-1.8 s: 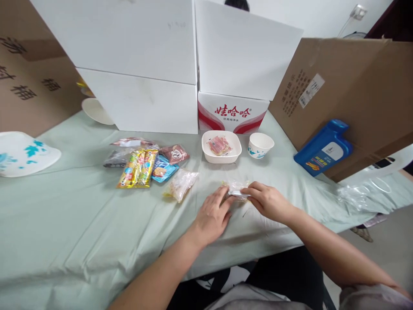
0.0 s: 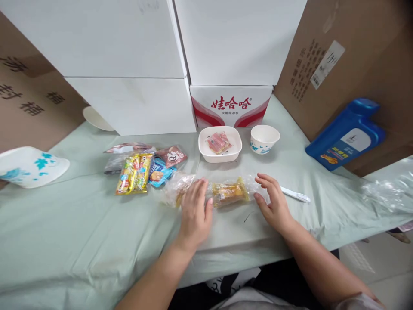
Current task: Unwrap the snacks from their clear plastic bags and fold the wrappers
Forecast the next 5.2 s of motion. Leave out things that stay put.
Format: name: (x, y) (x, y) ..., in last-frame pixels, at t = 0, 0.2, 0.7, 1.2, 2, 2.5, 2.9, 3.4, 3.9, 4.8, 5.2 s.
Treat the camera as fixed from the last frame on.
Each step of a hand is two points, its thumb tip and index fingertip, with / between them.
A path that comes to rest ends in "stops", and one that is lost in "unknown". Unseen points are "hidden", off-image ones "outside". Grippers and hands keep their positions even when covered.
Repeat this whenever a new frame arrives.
clear plastic wrapper: (234, 190) (234, 192) (247, 200) (225, 215) (223, 222) (234, 217) (235, 215) (233, 214) (235, 209) (232, 209) (241, 207)
yellow snack packet: (230, 192) (230, 195) (239, 202) (229, 202) (225, 208) (232, 183) (237, 188) (248, 195) (250, 141) (233, 141) (233, 141)
left hand: (209, 200)/(210, 184) (210, 199)/(214, 192) (228, 233)/(233, 231) (226, 246)/(231, 253) (225, 237)/(226, 227) (217, 237)/(224, 209) (218, 240)/(223, 218) (217, 241)/(223, 219) (217, 240)/(220, 216) (217, 224)/(217, 204) (217, 224)/(217, 203)
right hand: (259, 195)/(257, 181) (258, 193)/(255, 181) (238, 242)/(229, 214) (263, 226)/(255, 227) (231, 213)/(221, 197) (230, 175)/(228, 168) (245, 192)/(236, 177) (238, 199)/(231, 176) (248, 155)/(238, 134) (261, 210)/(254, 194) (304, 191)/(293, 183)

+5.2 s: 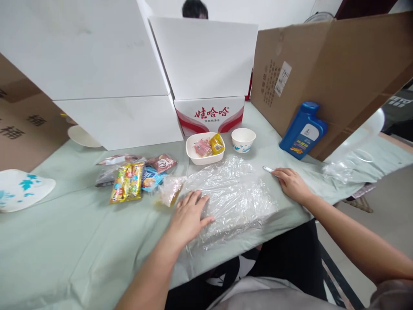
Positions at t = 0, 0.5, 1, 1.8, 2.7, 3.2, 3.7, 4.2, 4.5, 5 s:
clear plastic wrapper: (229, 198) (228, 193) (229, 201) (222, 207) (225, 200) (224, 201) (232, 201) (233, 197) stops
left hand: (209, 215)/(208, 198) (217, 246)/(221, 228) (207, 240)/(211, 243) (189, 203)/(192, 198) (222, 213)/(223, 200) (208, 206)/(206, 201) (204, 228)/(207, 231) (198, 202)/(201, 201) (197, 197)/(198, 196) (228, 214)/(226, 194)
right hand: (279, 177)/(271, 173) (272, 216)/(264, 208) (282, 207)/(277, 208) (249, 180)/(247, 179) (242, 200)/(236, 186) (248, 222)/(237, 195) (275, 212)/(269, 213) (266, 187)/(263, 187) (260, 184)/(259, 184) (258, 185)/(259, 181)

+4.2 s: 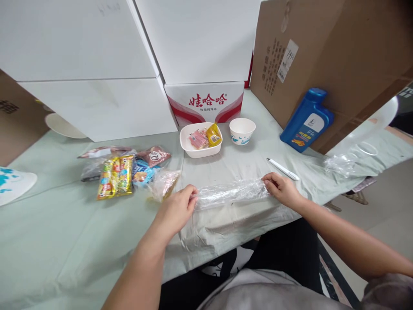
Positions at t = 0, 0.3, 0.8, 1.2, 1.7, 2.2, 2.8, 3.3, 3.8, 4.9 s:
clear plastic wrapper: (231, 193) (227, 191) (229, 190) (229, 192) (235, 200) (241, 209) (224, 193) (222, 196) (221, 192) (223, 192)
left hand: (194, 197)/(196, 196) (193, 192)/(193, 191) (225, 210)/(223, 190) (233, 223)/(230, 194) (224, 208)/(220, 191) (239, 223)/(240, 207) (231, 225)/(237, 210) (213, 200)/(221, 195) (208, 194)/(216, 191) (211, 200)/(223, 197)
right hand: (266, 182)/(263, 182) (260, 179)/(258, 179) (257, 179)/(258, 175) (238, 224)/(231, 189) (271, 209)/(263, 201) (276, 226)/(263, 229) (215, 180)/(214, 182) (212, 181)/(214, 180) (221, 193)/(218, 177) (227, 183)/(225, 184)

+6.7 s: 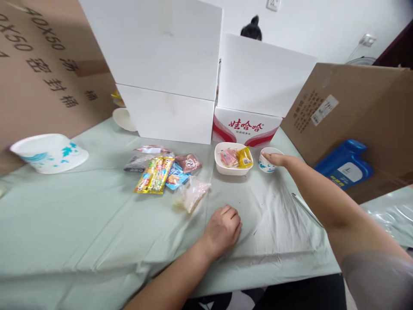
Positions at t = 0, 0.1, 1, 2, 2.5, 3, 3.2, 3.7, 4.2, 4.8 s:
clear plastic wrapper: (194, 194) (194, 194) (224, 196) (245, 210) (238, 201) (239, 201) (240, 199) (240, 205) (240, 223) (238, 222)
yellow snack packet: (193, 196) (193, 196) hidden (245, 210) (239, 205) (241, 204) (243, 202) (245, 202) (243, 206) (245, 206)
left hand: (239, 222)/(238, 226) (240, 223)/(238, 226) (235, 220)/(241, 211) (241, 216)/(239, 220) (236, 210)/(232, 194) (236, 204)/(230, 201) (226, 196)/(222, 187) (222, 217)/(227, 223) (235, 232)/(240, 232) (221, 194)/(221, 192)

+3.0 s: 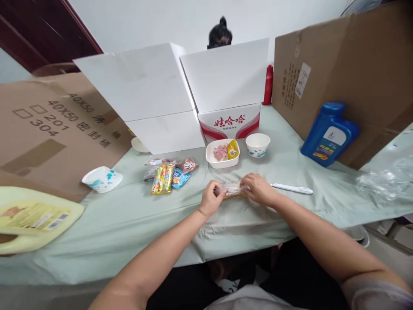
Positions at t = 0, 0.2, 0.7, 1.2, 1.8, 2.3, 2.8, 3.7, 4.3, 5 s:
clear plastic wrapper: (232, 189) (233, 186) (229, 192) (232, 206) (232, 206) (231, 206) (229, 205) (233, 206) (231, 195) (233, 198)
yellow snack packet: (232, 190) (233, 188) (229, 187) (231, 190) (232, 190) (233, 190) (207, 147) (217, 153) stops
left hand: (224, 190)/(219, 189) (214, 186)/(211, 178) (207, 201)/(212, 204) (221, 211)/(227, 211) (209, 184)/(210, 183) (228, 202)/(232, 188) (210, 157)/(203, 147) (217, 199)/(217, 196) (202, 226)/(205, 228) (205, 188)/(206, 186)
right hand: (243, 189)/(241, 187) (257, 179)/(255, 180) (249, 198)/(237, 190) (249, 225)/(247, 227) (243, 199)/(236, 180) (244, 207)/(244, 181) (245, 209)/(245, 184) (247, 194)/(246, 182) (256, 207)/(255, 211) (257, 189)/(255, 184)

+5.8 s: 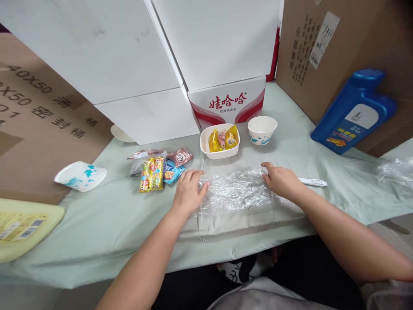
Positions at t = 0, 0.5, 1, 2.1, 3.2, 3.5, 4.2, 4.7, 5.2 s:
clear plastic wrapper: (236, 190) (235, 192) (235, 188) (232, 186) (231, 186) (230, 184) (230, 184) (230, 187) (242, 209)
left hand: (208, 184)/(207, 177) (199, 181)/(200, 181) (202, 174)/(203, 172) (209, 214)/(207, 205) (196, 191)/(196, 192) (197, 181)/(197, 180) (228, 207)/(224, 183) (238, 214)/(240, 195) (250, 228)/(253, 229)
right hand: (265, 175)/(263, 165) (267, 175)/(260, 167) (267, 177)/(262, 167) (263, 199)/(262, 201) (266, 182)/(262, 184) (261, 177)/(259, 177) (246, 214)/(239, 183) (262, 187)/(252, 179) (250, 202)/(243, 202)

